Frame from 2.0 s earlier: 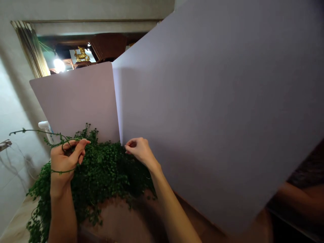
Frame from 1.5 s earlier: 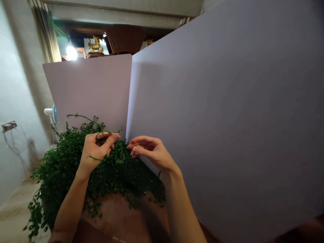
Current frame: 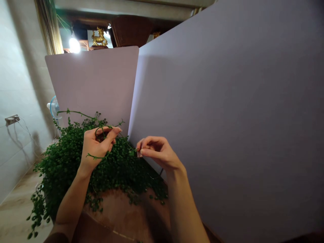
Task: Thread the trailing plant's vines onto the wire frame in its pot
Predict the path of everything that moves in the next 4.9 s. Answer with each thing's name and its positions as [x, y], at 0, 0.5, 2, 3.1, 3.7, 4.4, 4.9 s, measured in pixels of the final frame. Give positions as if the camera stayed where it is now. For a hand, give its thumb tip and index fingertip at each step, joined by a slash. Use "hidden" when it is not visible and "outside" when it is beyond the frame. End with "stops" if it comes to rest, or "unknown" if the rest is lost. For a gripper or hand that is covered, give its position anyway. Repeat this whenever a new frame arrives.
thin, mostly bare vine stem: [101, 128] [103, 127] [104, 131] [98, 123] [104, 127] [113, 132] [114, 133]
left hand: [121, 129]/[119, 135] [122, 129]/[121, 135] [125, 134]/[126, 138] [116, 122]/[115, 128] [122, 127]/[124, 130] [131, 135]/[132, 129] [132, 135]/[133, 129]
right hand: [140, 153]/[142, 149] [128, 160]/[127, 153] [143, 146]/[145, 144] [119, 154]/[123, 147] [128, 155]/[130, 150] [149, 157]/[152, 150] [148, 145]/[150, 145]

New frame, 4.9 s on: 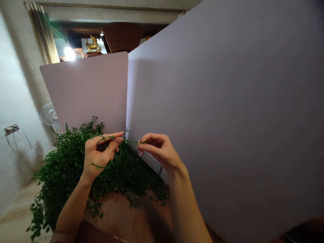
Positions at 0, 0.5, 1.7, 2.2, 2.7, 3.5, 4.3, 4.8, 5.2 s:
thin, mostly bare vine stem: [105, 138] [107, 145] [137, 147] hidden hidden hidden hidden hidden hidden
left hand: [122, 138]/[123, 133] [126, 142]/[127, 142] [113, 165]/[120, 134] [125, 157]/[128, 155] [92, 129]/[108, 143] [102, 135]/[107, 145] [121, 139]/[120, 143] [122, 138]/[119, 143] [123, 144]/[122, 141]
right hand: [139, 147]/[142, 146] [132, 145]/[134, 147] [147, 156]/[148, 154] unknown

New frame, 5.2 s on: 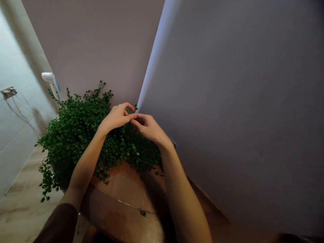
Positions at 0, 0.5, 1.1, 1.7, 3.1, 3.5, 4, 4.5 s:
bushy bunch of green vines: [81, 135] [83, 135] [89, 131] [91, 132] [80, 133] [78, 133] stops
heap of loose green leaves: [148, 155] [148, 155] [148, 155] [148, 155] [148, 155] [152, 157] [149, 168] [159, 168]
left hand: [136, 116]/[135, 113] [131, 97]/[128, 93] [90, 83]/[89, 82] [98, 88]/[95, 87] [123, 120]/[123, 108] [125, 123]/[126, 112] [127, 125]/[127, 116] [128, 125]/[127, 116]
right hand: [130, 120]/[128, 123] [138, 146]/[145, 149] [154, 135]/[167, 146] [156, 116]/[161, 129] [115, 146]/[116, 140] [130, 153]/[134, 143] [135, 147]/[140, 139] [112, 150]/[115, 143]

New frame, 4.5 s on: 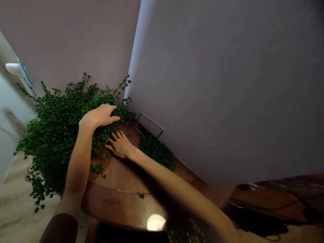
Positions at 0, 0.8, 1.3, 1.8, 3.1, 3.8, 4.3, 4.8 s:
bushy bunch of green vines: [63, 132] [67, 129] [66, 130] [68, 134] [68, 134] [85, 134] [83, 130] [80, 125]
heap of loose green leaves: [156, 152] [156, 152] [165, 156] [165, 161] stops
left hand: [119, 118]/[117, 108] [123, 121]/[120, 112] [125, 122]/[121, 113] [145, 146]/[147, 144] [138, 114]/[132, 116] [70, 87]/[72, 86] unknown
right hand: [105, 146]/[107, 137] [95, 206]/[96, 177] [142, 165]/[139, 154] [135, 189]/[135, 188] [127, 132]/[132, 137] [146, 138]/[143, 139] [139, 142]/[137, 139] [125, 127]/[129, 135]

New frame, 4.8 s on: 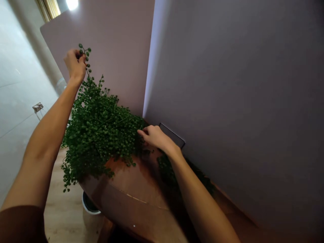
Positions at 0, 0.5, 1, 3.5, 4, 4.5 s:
bushy bunch of green vines: [99, 128] [103, 138] [100, 133] [101, 130] [103, 131] [100, 133]
left hand: [83, 56]/[85, 55] [113, 99]/[112, 85] [120, 129]/[123, 122] unknown
right hand: [137, 133]/[141, 140] [136, 127]/[139, 132] [147, 116]/[157, 121] [133, 144]/[134, 140] [132, 149]/[133, 144] [132, 149]/[132, 144]

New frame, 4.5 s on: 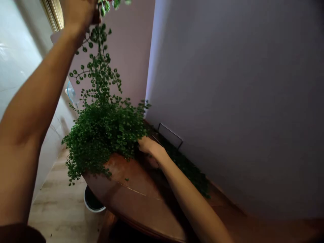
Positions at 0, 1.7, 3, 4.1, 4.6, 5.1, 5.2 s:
bushy bunch of green vines: [104, 132] [94, 132] stops
leafy green vine sprig: hidden [149, 96] [158, 112] [158, 120] [152, 119] stops
right hand: [133, 147]/[133, 143] [116, 165]/[117, 148] [169, 106]/[166, 103] [169, 112]/[170, 110] [178, 118]/[179, 119] [178, 123]/[168, 123] [177, 123]/[170, 122]

